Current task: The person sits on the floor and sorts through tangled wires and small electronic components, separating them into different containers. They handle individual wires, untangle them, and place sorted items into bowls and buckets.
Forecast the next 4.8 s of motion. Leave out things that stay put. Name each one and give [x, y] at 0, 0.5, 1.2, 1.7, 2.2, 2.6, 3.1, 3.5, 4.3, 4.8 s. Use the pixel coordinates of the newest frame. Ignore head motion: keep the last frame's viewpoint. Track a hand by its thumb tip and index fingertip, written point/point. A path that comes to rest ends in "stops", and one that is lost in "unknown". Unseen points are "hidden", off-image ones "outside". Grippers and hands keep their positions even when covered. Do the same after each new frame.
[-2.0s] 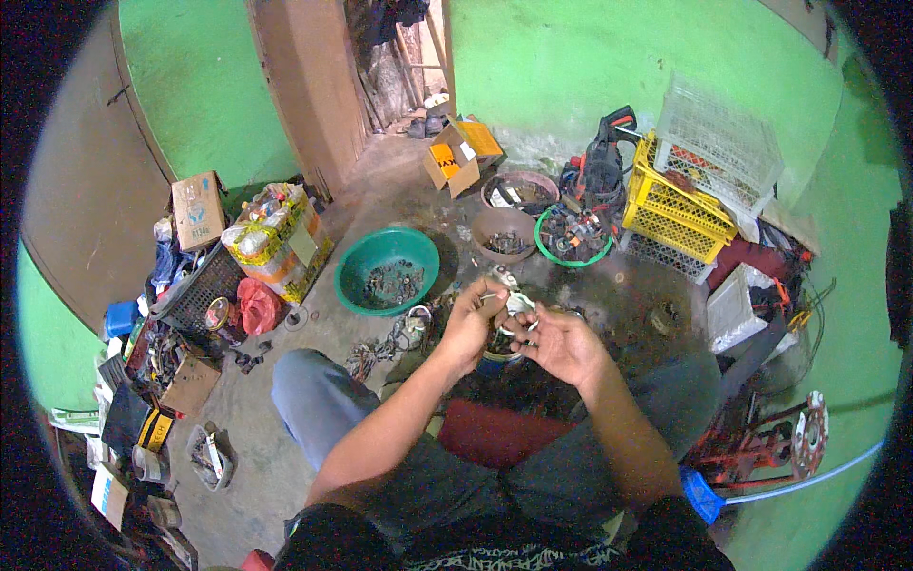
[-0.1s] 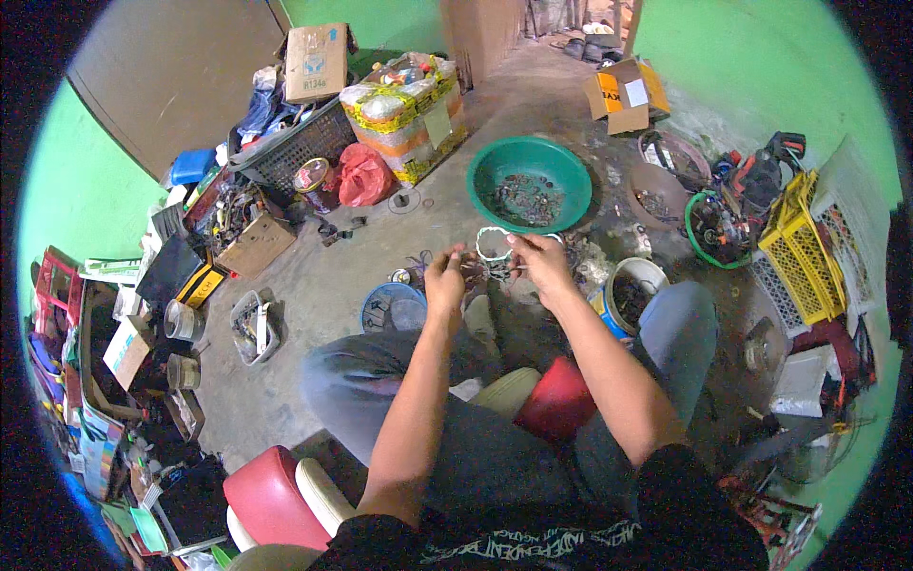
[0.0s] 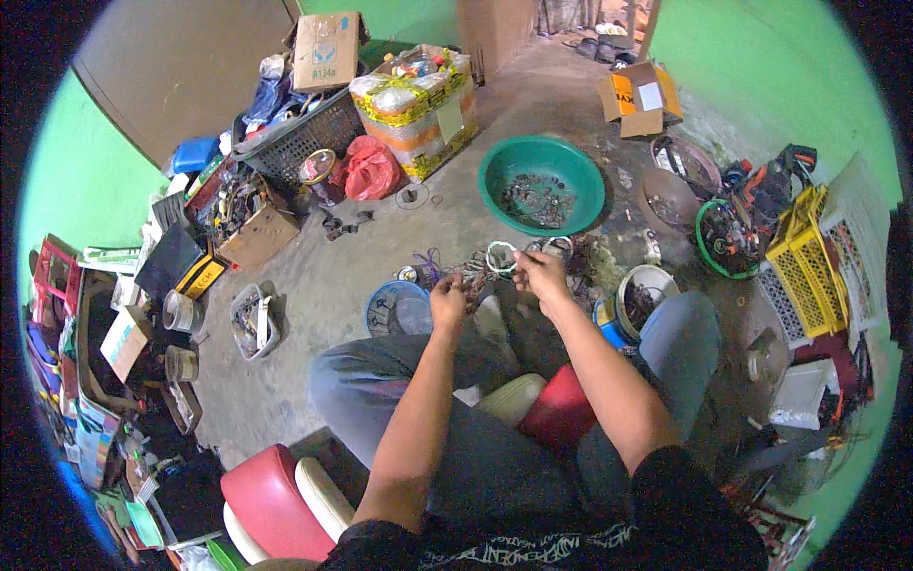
coiled white cable: [501, 257] [486, 274] [496, 271] stops
long black cable: hidden hidden [574, 339] [574, 339] [573, 343] [588, 288] [655, 272] [750, 236] [788, 228] [766, 213]
left hand: [461, 276]/[464, 275] [485, 300]/[469, 283] [547, 328]/[537, 298] [560, 360]/[550, 336] [560, 362]/[557, 344] [549, 324]/[538, 307] [569, 297]/[565, 281] [691, 271]/[680, 222] [656, 115]/[662, 136] [527, 75]/[540, 82]
right hand: [516, 256]/[514, 261] [501, 273]/[499, 277] [587, 318]/[581, 312] [589, 359]/[593, 344] [571, 355]/[583, 330] [603, 299]/[600, 295] [719, 273]/[714, 255] [769, 258]/[765, 236] [842, 298]/[841, 290] [844, 344]/[845, 337]

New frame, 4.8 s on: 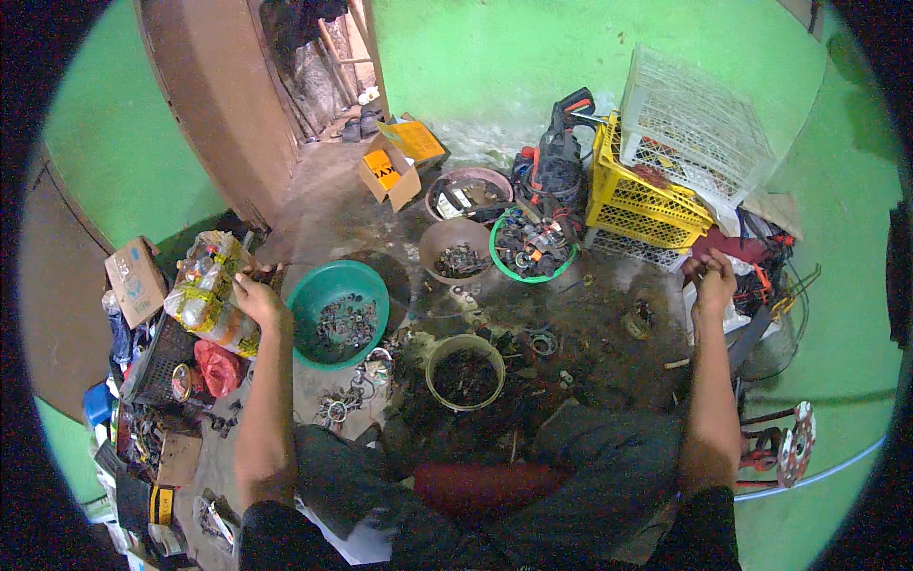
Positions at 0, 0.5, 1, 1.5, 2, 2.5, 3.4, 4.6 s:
long black cable: [478, 260] [465, 291] [442, 400] [380, 409] [369, 463] [412, 425] [435, 424] [440, 410]
left hand: [240, 270]/[254, 265] [298, 272]/[317, 263] [425, 394]/[430, 385] [351, 385]/[359, 392] [263, 371]/[285, 370] [364, 380]/[374, 367] [425, 396]/[425, 381] [418, 382]/[418, 360]
right hand: [708, 257]/[706, 248] [601, 258]/[594, 246] [467, 404]/[467, 349] [418, 408]/[404, 406] [484, 396]/[487, 393] [464, 362]/[462, 355] [445, 395]/[449, 387] [459, 382]/[451, 371]

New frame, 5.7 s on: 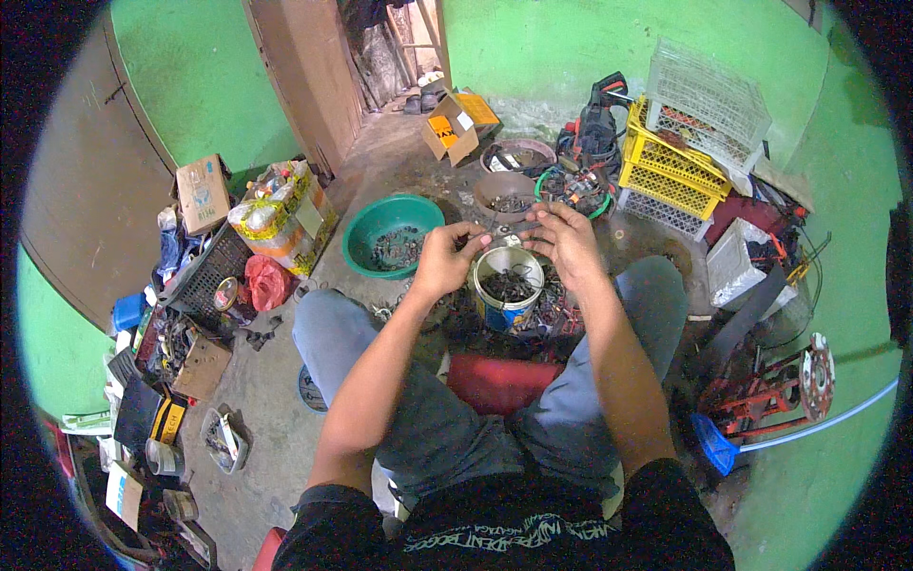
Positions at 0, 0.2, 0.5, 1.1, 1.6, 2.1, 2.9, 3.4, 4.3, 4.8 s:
long black cable: [502, 230] [511, 226] [511, 191] [503, 140] [493, 184] [508, 160] [500, 178] [526, 175] [514, 166] [511, 145]
left hand: [486, 238]/[484, 237] [490, 238]/[483, 238] [484, 218]/[474, 224] [481, 154]/[478, 160] [467, 191]/[476, 182] [492, 176]/[499, 177] [469, 162]/[482, 153] [509, 174]/[501, 176] [514, 167]/[510, 173] [498, 148]/[496, 156]
right hand: [540, 210]/[532, 209] [552, 205]/[545, 202] [551, 176]/[542, 164] [529, 140]/[522, 137] [513, 188]/[509, 187] [521, 153]/[517, 162] [524, 183]/[519, 178] [547, 178]/[548, 181] [524, 172]/[520, 160] [527, 149]/[526, 146]

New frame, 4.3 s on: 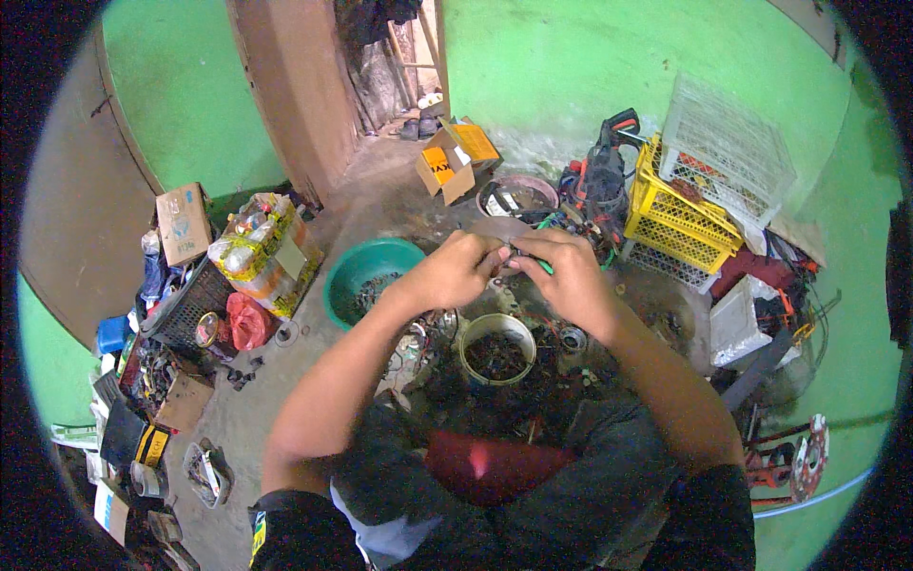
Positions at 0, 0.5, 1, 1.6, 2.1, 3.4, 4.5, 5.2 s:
long black cable: [509, 254] [507, 226] [501, 197] [499, 200] [497, 205] [473, 219] [478, 228] [513, 289]
left hand: [509, 256]/[504, 259] [491, 233]/[488, 237] [482, 207]/[488, 204] [501, 217]/[495, 212] [494, 212]/[493, 199] [453, 186]/[465, 197] [461, 195]/[480, 191] [490, 297]/[506, 261]
right hand: [521, 265]/[517, 248] [526, 234]/[526, 228] [518, 208]/[511, 216] [508, 210]/[499, 223] [505, 218]/[503, 237] [490, 231]/[490, 258] [493, 230]/[488, 257] [536, 288]/[543, 318]

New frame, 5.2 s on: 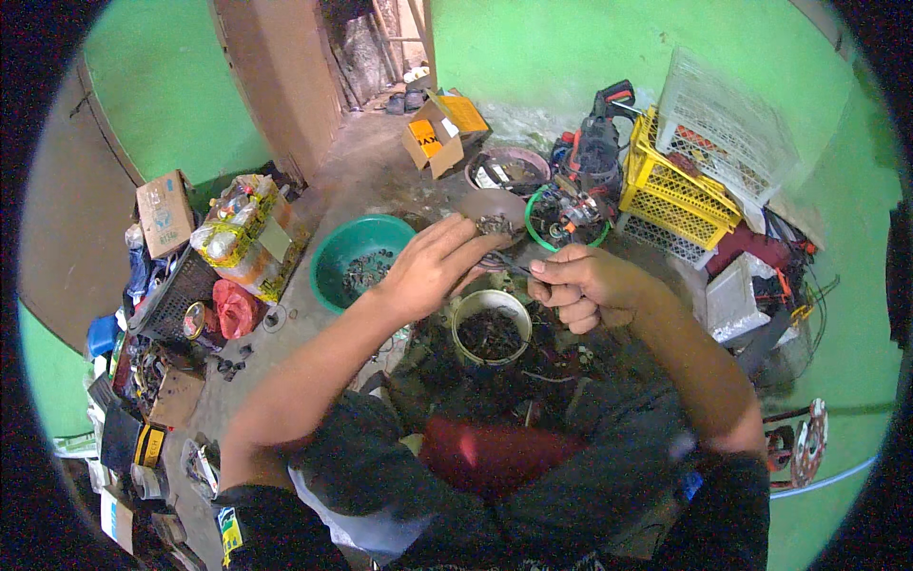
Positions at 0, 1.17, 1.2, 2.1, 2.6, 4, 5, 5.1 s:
long black cable: [508, 264] [485, 248] [486, 247] [479, 228] [475, 228] [550, 194] [509, 263] [496, 261]
left hand: [483, 273]/[500, 234] [468, 212]/[454, 249] [468, 212]/[454, 250] [455, 163]/[456, 206] [441, 156]/[442, 197] [496, 257]/[492, 262] [494, 257]/[481, 192] [503, 274]/[498, 238]
right hand: [534, 263]/[542, 296] [514, 273]/[505, 271] [512, 277]/[503, 276] [483, 295]/[475, 295] [478, 285]/[476, 291] [537, 209]/[527, 212] [527, 270]/[520, 263] [523, 270]/[512, 262]

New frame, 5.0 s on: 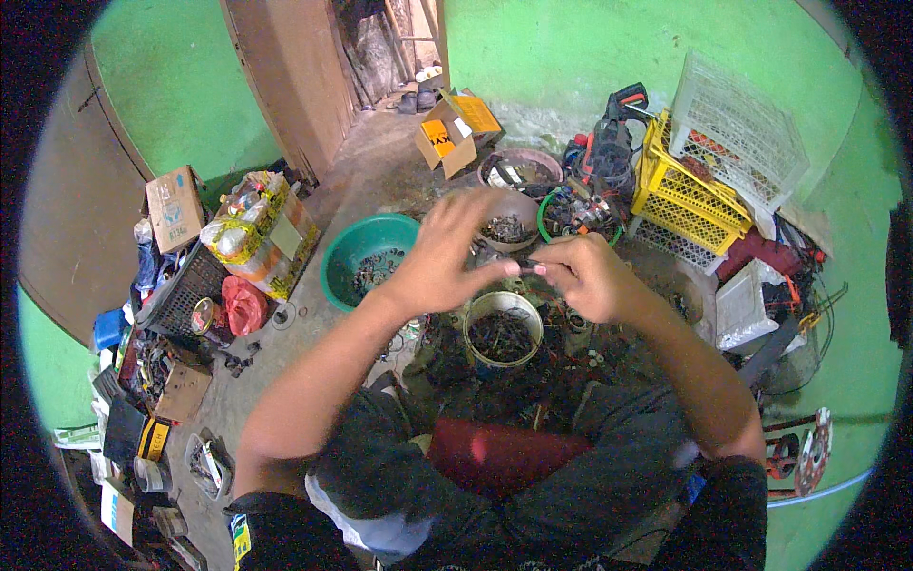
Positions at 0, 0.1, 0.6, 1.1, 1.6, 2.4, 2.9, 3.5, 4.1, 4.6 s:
long black cable: [524, 267] [510, 264] [526, 238] [505, 256] [522, 189] [493, 177] [488, 200] [479, 206] [464, 223] [473, 243]
left hand: [508, 260]/[496, 194] [517, 277]/[512, 241] [502, 244]/[501, 265] [506, 261]/[491, 262] [473, 191]/[475, 203] [488, 186]/[492, 157] [469, 169]/[486, 152] [460, 164]/[481, 174] [440, 168]/[465, 171] [436, 156]/[454, 191]
right hand: [542, 274]/[534, 266] [537, 274]/[527, 266] [568, 241]/[556, 230] [513, 278]/[508, 246] [562, 203]/[562, 192] [508, 212]/[509, 225] [503, 221]/[500, 221] [484, 229]/[472, 238] [476, 237]/[477, 269] [477, 258]/[492, 288]

